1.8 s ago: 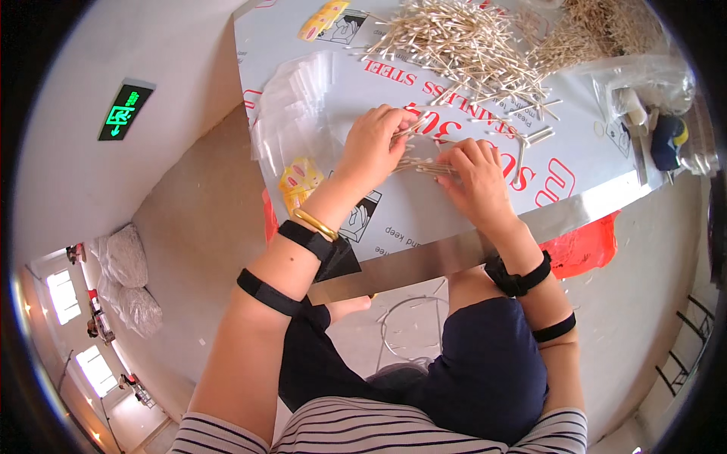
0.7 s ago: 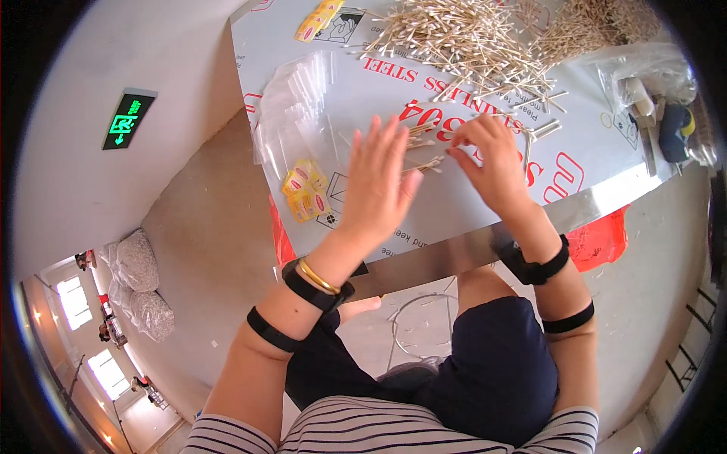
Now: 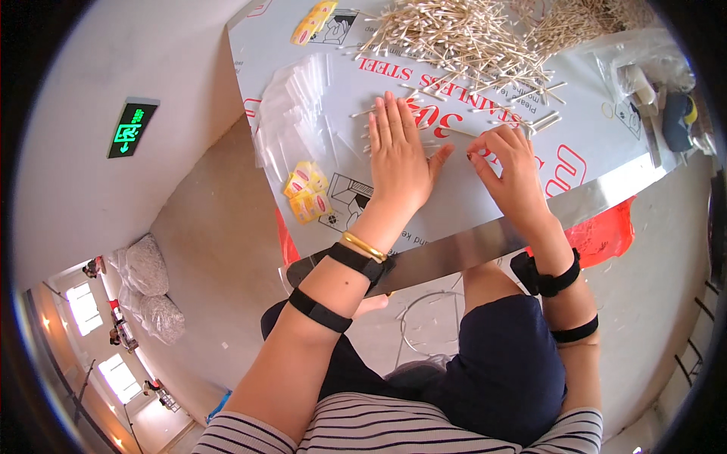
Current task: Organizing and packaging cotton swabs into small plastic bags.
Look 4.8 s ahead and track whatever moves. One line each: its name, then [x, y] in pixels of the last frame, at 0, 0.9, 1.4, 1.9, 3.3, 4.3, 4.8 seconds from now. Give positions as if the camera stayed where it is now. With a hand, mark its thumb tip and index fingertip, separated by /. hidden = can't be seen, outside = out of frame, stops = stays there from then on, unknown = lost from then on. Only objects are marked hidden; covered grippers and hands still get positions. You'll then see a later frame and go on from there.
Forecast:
bunch of cotton swabs: [409, 127] [413, 130] [408, 130] [415, 136] [426, 135] [414, 140] [414, 140]
left hand: [451, 147]/[400, 101] [415, 141]/[410, 100] [431, 200]/[409, 147] [437, 177]/[407, 125] [445, 154]/[406, 99] [386, 176]/[385, 163] [392, 158]/[393, 152]
right hand: [475, 158]/[477, 152] [447, 152]/[449, 146] [443, 154]/[442, 150] [444, 170]/[446, 162] [484, 139]/[491, 135] [446, 181]/[452, 169] [444, 162]/[445, 155]

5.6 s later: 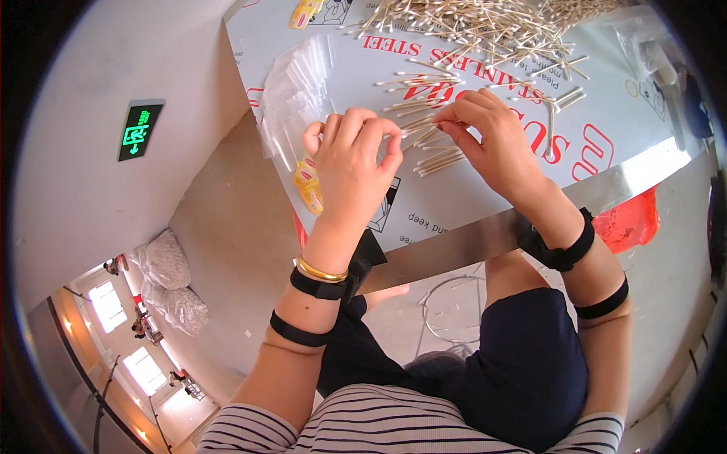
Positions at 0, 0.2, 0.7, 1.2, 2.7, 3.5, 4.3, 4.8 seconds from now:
bunch of cotton swabs: [424, 120] [424, 120] [424, 120] [424, 120] [425, 123] [428, 119] [435, 117] [439, 116]
single cotton swab: [420, 128] [424, 127] [437, 132] [577, 145] hidden hidden hidden hidden
left hand: [388, 138]/[391, 131] [399, 136]/[394, 126] [414, 136]/[406, 138] [367, 130]/[363, 116] [396, 107]/[415, 85] [443, 142]/[405, 91] [451, 130]/[412, 81] [450, 129]/[419, 77]
right hand: [446, 128]/[443, 116] [457, 122]/[453, 116] [464, 132]/[460, 129] [583, 153]/[579, 149] [496, 165]/[483, 146] [460, 55]/[448, 51] [496, 80]/[481, 70] [525, 93]/[518, 78]

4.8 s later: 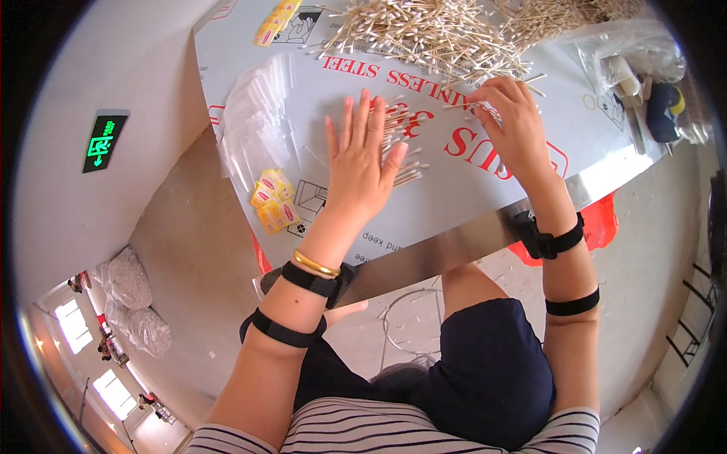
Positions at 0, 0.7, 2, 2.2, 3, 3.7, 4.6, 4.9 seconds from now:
left hand: [405, 148]/[376, 97] [401, 219]/[395, 172] [348, 136]/[317, 105] [352, 135]/[324, 98] [388, 161]/[373, 123] [388, 161]/[367, 126] [362, 147]/[371, 143] [359, 148]/[374, 144]
right hand: [481, 110]/[475, 97] [434, 164]/[435, 156] [409, 109]/[408, 74] unknown

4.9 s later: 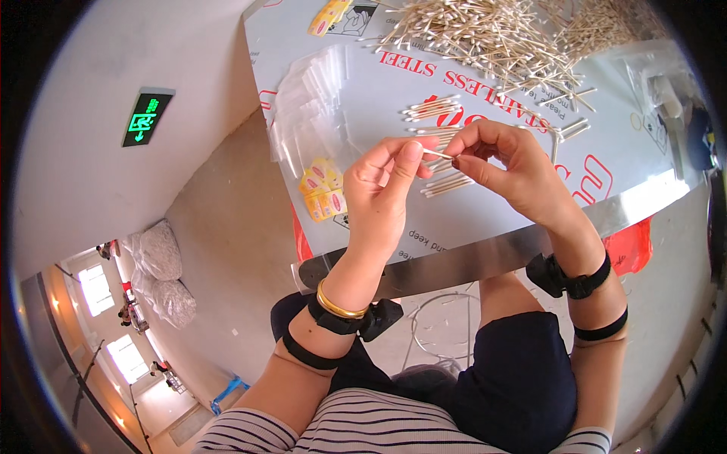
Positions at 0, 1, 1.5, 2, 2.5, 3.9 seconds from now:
single cotton swab: [437, 154] [446, 165] [452, 166] [483, 184] [530, 221] hidden
left hand: [416, 146]/[430, 144] [422, 162]/[425, 157] [401, 155]/[405, 157] [474, 184]/[479, 186] [520, 226]/[516, 223] [443, 199]/[443, 185]
right hand: [457, 160]/[452, 155] [466, 171]/[470, 164] [479, 163]/[486, 159] [498, 181]/[501, 175] [548, 220]/[550, 213] [545, 207]/[550, 206]

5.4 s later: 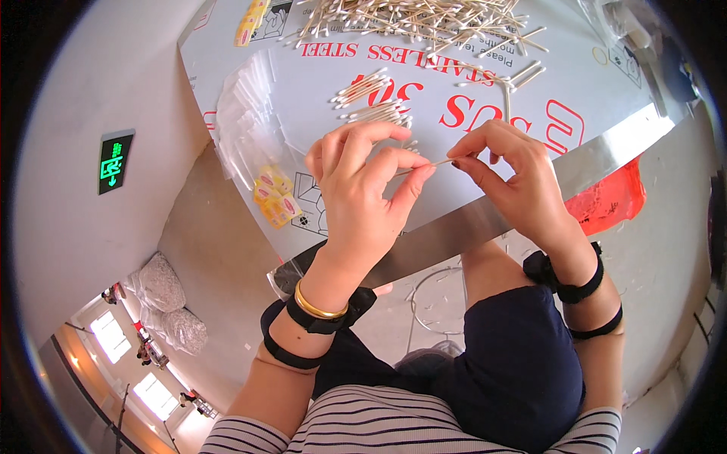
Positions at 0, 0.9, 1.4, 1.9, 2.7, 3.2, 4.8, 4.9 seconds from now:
single cotton swab: [432, 166] [399, 142] [399, 142] hidden hidden hidden hidden hidden
few cotton swabs: [527, 74] [527, 74] [527, 74] [527, 74] [527, 74] [527, 74] [527, 74] [523, 88]
left hand: [424, 170]/[416, 169] [405, 174]/[383, 122] [385, 161]/[364, 120] [378, 162]/[374, 161] [373, 152]/[373, 145] [395, 162]/[368, 108] [396, 182]/[372, 143] [394, 177]/[368, 137]
right hand: [459, 164]/[459, 157] [644, 180]/[642, 178] [532, 112]/[531, 105] [498, 120]/[501, 117] [501, 114]/[502, 110] [490, 83]/[488, 76] [534, 82]/[525, 65] [539, 85]/[533, 74]

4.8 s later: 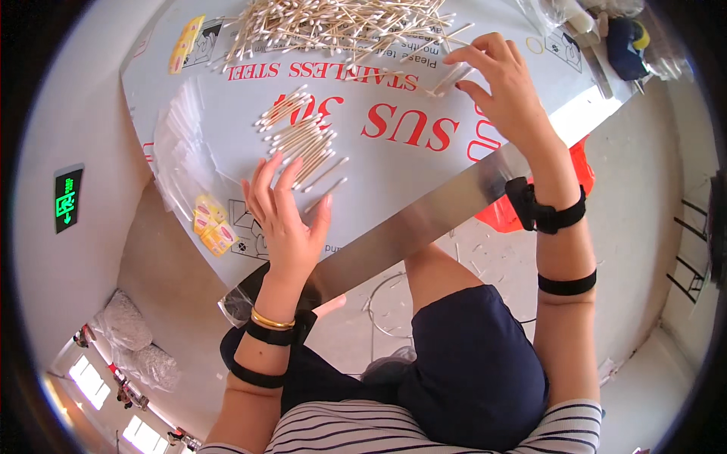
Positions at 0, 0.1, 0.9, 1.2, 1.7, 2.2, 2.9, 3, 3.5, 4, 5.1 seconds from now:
few cotton swabs: [452, 77] [449, 89] [316, 192] [311, 191] [311, 191] [311, 191] [311, 191] [311, 191] [311, 191] [311, 191] hidden
single cotton swab: hidden hidden [388, 91] [388, 91] [388, 91] [415, 120] [327, 214] [319, 210] [332, 197] [332, 197] hidden
left hand: [326, 199]/[298, 163] [324, 194]/[293, 158] [310, 231]/[318, 218] [299, 239]/[312, 227] [306, 231]/[328, 209] [313, 242]/[333, 223] [313, 249]/[328, 230] [317, 247]/[332, 228] [325, 236]/[337, 212] [315, 215]/[302, 180] [338, 148]/[291, 104]
right hand: [460, 80]/[450, 64] [466, 83]/[460, 73] [357, 167]/[354, 157] [380, 176]/[380, 165] [420, 93]/[420, 79] [429, 120]/[434, 115] [348, 209]/[347, 202] [341, 201]/[339, 193] [385, 187]/[383, 175] [380, 171]/[383, 161] [384, 165]/[389, 159]

